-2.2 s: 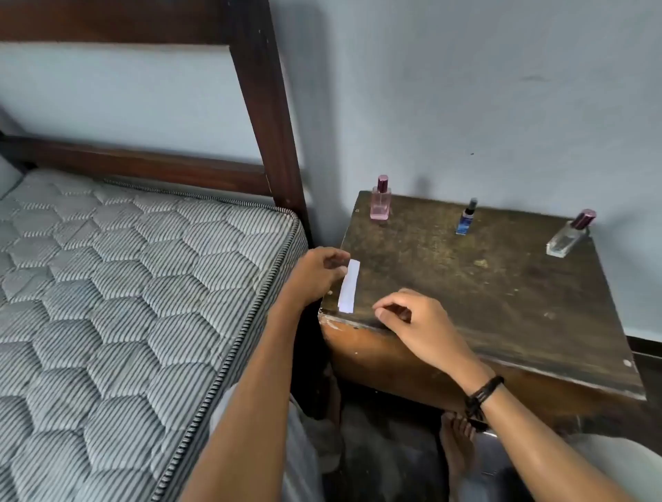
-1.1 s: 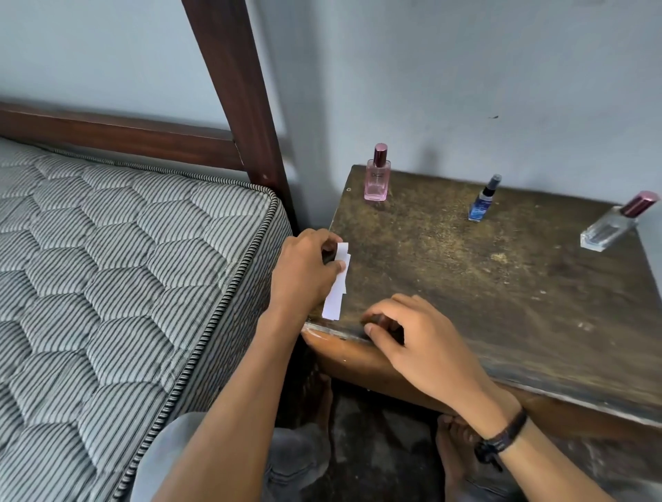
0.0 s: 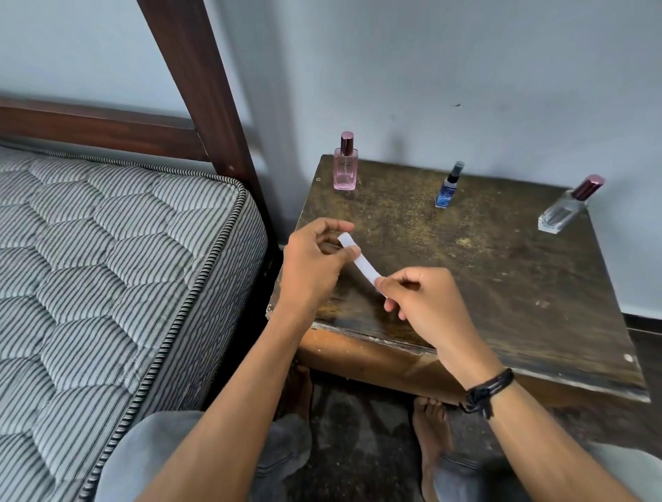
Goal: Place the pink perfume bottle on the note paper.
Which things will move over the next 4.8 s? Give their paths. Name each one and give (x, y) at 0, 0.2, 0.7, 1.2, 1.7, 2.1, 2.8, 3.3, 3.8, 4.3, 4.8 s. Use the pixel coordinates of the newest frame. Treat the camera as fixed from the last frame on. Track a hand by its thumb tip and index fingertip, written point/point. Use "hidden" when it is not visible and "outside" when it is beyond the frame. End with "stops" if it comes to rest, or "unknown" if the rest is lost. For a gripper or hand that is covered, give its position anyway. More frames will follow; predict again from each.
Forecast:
white paper strip: (361, 261) (362, 269) (361, 278) stops
pink perfume bottle: (345, 170) (345, 170) (345, 170) (345, 170) (345, 170) (344, 168) (377, 218) (357, 274) (377, 270) (383, 276) (388, 283)
metallic pink bottle cap: (346, 143) (346, 143) (346, 143) (346, 143) (346, 143) (346, 141) (389, 179) (356, 227) (362, 228) (365, 239) (366, 249)
left hand: (357, 249)/(353, 230) (354, 248)/(352, 240) (351, 256)/(351, 245) (338, 226)/(338, 226) (323, 217)/(323, 221) (328, 218)/(326, 216) (336, 222)/(333, 208) (346, 221)/(355, 221) (352, 217)/(360, 213) (358, 229)/(363, 225) (362, 237)/(365, 240)
right hand: (379, 276)/(377, 292) (377, 280)/(381, 299) (373, 290)/(397, 301) (384, 264)/(399, 283) (362, 220)/(368, 212) (334, 173)/(350, 152) (371, 212)/(375, 203) (351, 260)/(348, 250) (364, 250)/(360, 251) (375, 247)/(361, 259) (376, 242)/(363, 267)

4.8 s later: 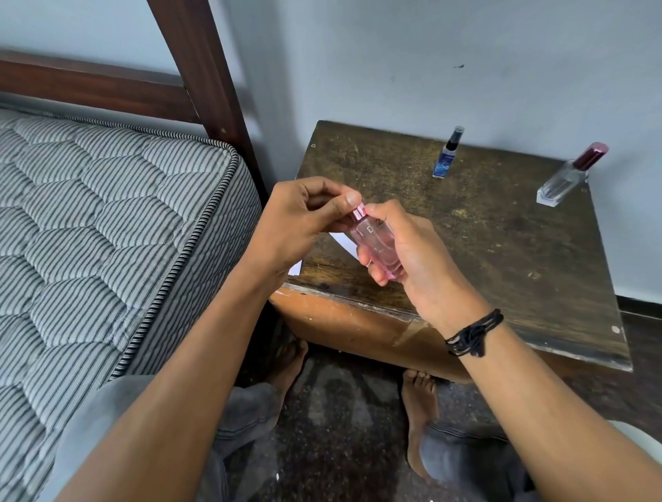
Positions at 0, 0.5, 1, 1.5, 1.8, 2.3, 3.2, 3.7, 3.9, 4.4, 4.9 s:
white paper strip: (349, 245) (349, 245) (349, 245) (349, 245) (349, 245) (349, 245) (359, 250) (384, 263) (365, 266) (379, 247) (387, 241)
pink perfume bottle: (379, 246) (398, 230) (452, 226) (473, 231) (461, 235) (416, 242) (433, 245) (434, 248) (441, 247) (432, 247) (418, 250)
metallic pink bottle cap: (357, 210) (328, 194) (369, 197) (407, 205) (403, 209) stops
left hand: (353, 200)/(357, 203) (330, 189)/(327, 186) (374, 203)/(372, 186) (405, 215)/(405, 193) (369, 210)/(365, 182) (331, 230)/(333, 211) (335, 232)/(343, 225) (360, 238)/(368, 226) (368, 232)/(377, 221) (367, 213)/(368, 203) (376, 215)/(377, 206)
right hand: (367, 205)/(354, 231) (390, 190)/(373, 212) (458, 181)/(428, 199) (469, 189)/(440, 211) (453, 194)/(431, 214) (407, 205)/(389, 220) (420, 208)/(402, 224) (413, 213)/(405, 220) (425, 207)/(412, 203) (406, 233)/(404, 210) (393, 249)/(391, 223)

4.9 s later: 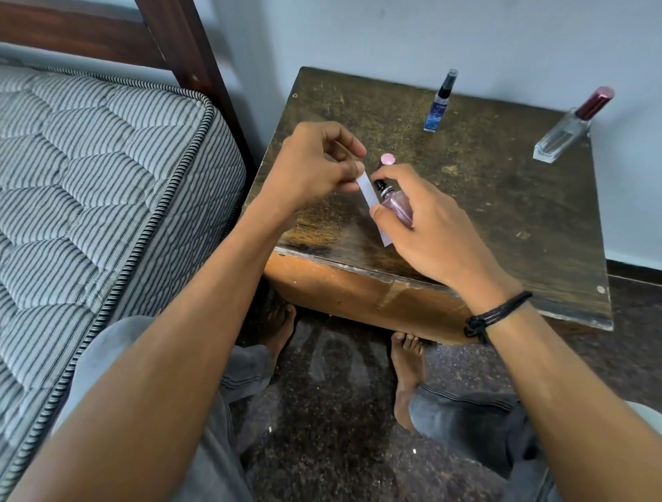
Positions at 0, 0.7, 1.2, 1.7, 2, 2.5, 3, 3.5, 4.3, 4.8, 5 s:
white paper strip: (370, 199) (371, 196) (370, 200) (360, 198) (358, 198) (358, 195) (357, 196) (357, 199) (350, 203) (362, 200) (357, 196)
pink perfume bottle: (398, 206) (393, 208) (398, 205) (392, 217) (388, 218) (385, 220) (381, 217) (390, 209) (400, 218) (388, 212) (387, 220)
left hand: (359, 170)/(359, 160) (363, 174)/(362, 162) (358, 170)/(358, 158) (348, 166)/(346, 153) (347, 165)/(346, 154) (349, 165)/(347, 153) (346, 167)/(346, 155) (342, 166)/(342, 153) (333, 166)/(336, 151) (354, 171)/(354, 154) (349, 167)/(348, 150)
right hand: (374, 206)/(373, 178) (372, 211)/(371, 182) (378, 206)/(377, 175) (371, 221)/(369, 190) (368, 220)/(366, 191) (367, 221)/(367, 199) (364, 217)/(362, 189) (370, 208)/(371, 176) (378, 221)/(387, 190) (362, 215)/(376, 187) (364, 226)/(374, 199)

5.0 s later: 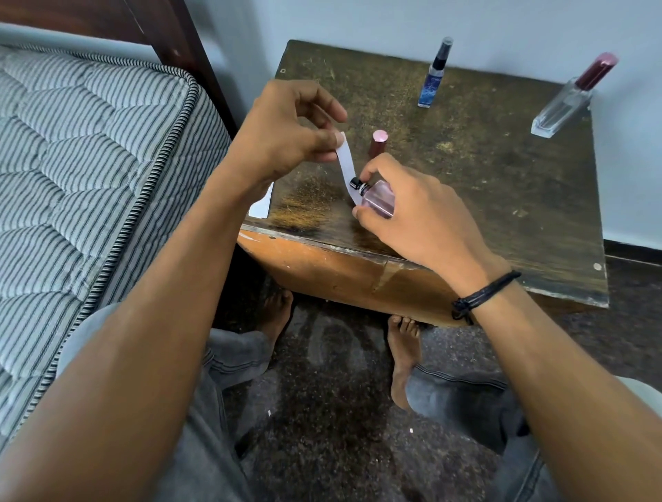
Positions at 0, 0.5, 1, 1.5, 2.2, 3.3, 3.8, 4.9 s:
white paper strip: (348, 174) (338, 179) (342, 187) stops
pink perfume bottle: (380, 199) (396, 193) (412, 178) (399, 181) (408, 169) (408, 166) (406, 168) (401, 153)
metallic pink bottle cap: (378, 143) (378, 143) (378, 143) (378, 143) (378, 143) (401, 94) (423, 127) (418, 118)
left hand: (340, 143)/(338, 126) (316, 143)/(320, 129) (300, 124)/(307, 113) (324, 134)/(331, 124) (353, 137)/(364, 113) (392, 97)/(390, 76) (416, 126)/(426, 100) (407, 140)/(417, 87)
right hand: (356, 205)/(366, 178) (366, 202)/(379, 176) (385, 164)/(402, 140) (375, 183)/(390, 148) (410, 183)/(400, 138) (399, 180)/(403, 153) (399, 179)/(400, 155) (392, 161)/(396, 134)

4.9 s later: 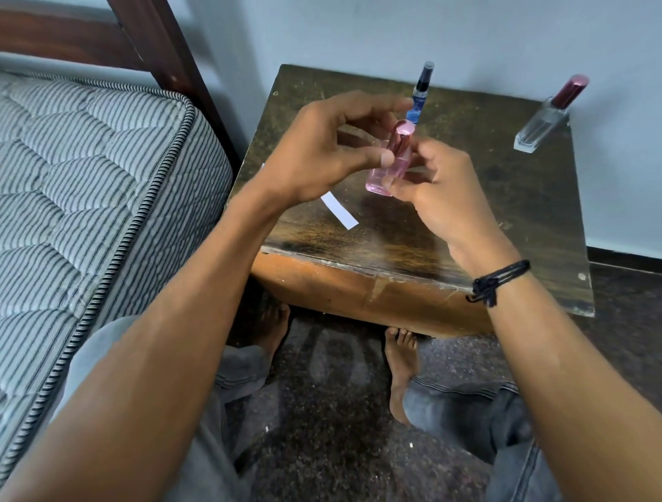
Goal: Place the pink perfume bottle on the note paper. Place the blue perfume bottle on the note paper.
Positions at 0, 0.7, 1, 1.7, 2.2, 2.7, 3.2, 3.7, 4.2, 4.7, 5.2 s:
white paper strip: (337, 208) (337, 208) (337, 208) (337, 202) (337, 201) (339, 185) (367, 156) (394, 125) (387, 108) (358, 86) (341, 61)
pink perfume bottle: (387, 171) (265, 105) (257, 116) (285, 139) (286, 143) (298, 144) (312, 147) (341, 177) stops
metallic pink bottle cap: (400, 139) (249, 59) (240, 73) (276, 105) (279, 109) (293, 111) (308, 113) (342, 147) (346, 151) stops
left hand: (391, 159)/(399, 110) (264, 108)/(253, 76) (256, 118)/(245, 85) (281, 143)/(274, 111) (284, 148)/(276, 116) (297, 148)/(289, 118) (312, 148)/(307, 119) (336, 184)/(338, 158) (311, 144)/(331, 131) (333, 132)/(338, 126) (305, 102)/(304, 98)
right hand: (379, 178)/(382, 153) (319, 156)/(313, 149) (312, 175)/(303, 170) (317, 173)/(310, 169) (319, 166)/(313, 166) (347, 149)/(344, 139) (374, 126)/(379, 107) (409, 96)/(417, 73) (411, 72)/(426, 53) (389, 56)/(405, 42) (378, 52)/(399, 35)

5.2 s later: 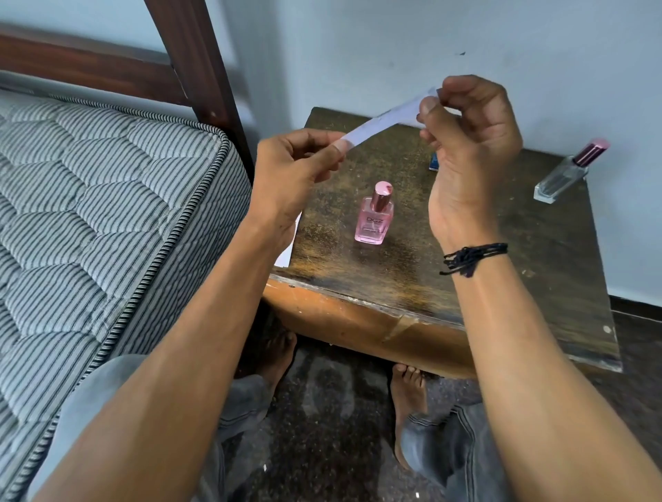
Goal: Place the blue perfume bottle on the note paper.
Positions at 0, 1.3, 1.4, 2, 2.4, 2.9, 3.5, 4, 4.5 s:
white paper strip: (387, 118) (367, 161) (354, 169) (333, 167) stops
left hand: (345, 149)/(343, 144) (316, 165)/(320, 162) (311, 167)/(316, 163) (321, 196)/(325, 188) (335, 195)/(328, 186) (334, 196)/(326, 184) (328, 199)/(322, 182) (337, 210)/(343, 200) (354, 228)/(360, 215)
right hand: (419, 111)/(441, 98) (401, 143)/(412, 131) (387, 151)/(398, 137) (350, 151)/(352, 140) (344, 149)/(343, 141) (344, 145)/(345, 144) (363, 142)/(356, 139) (413, 213)/(386, 195) (376, 253)/(365, 213)

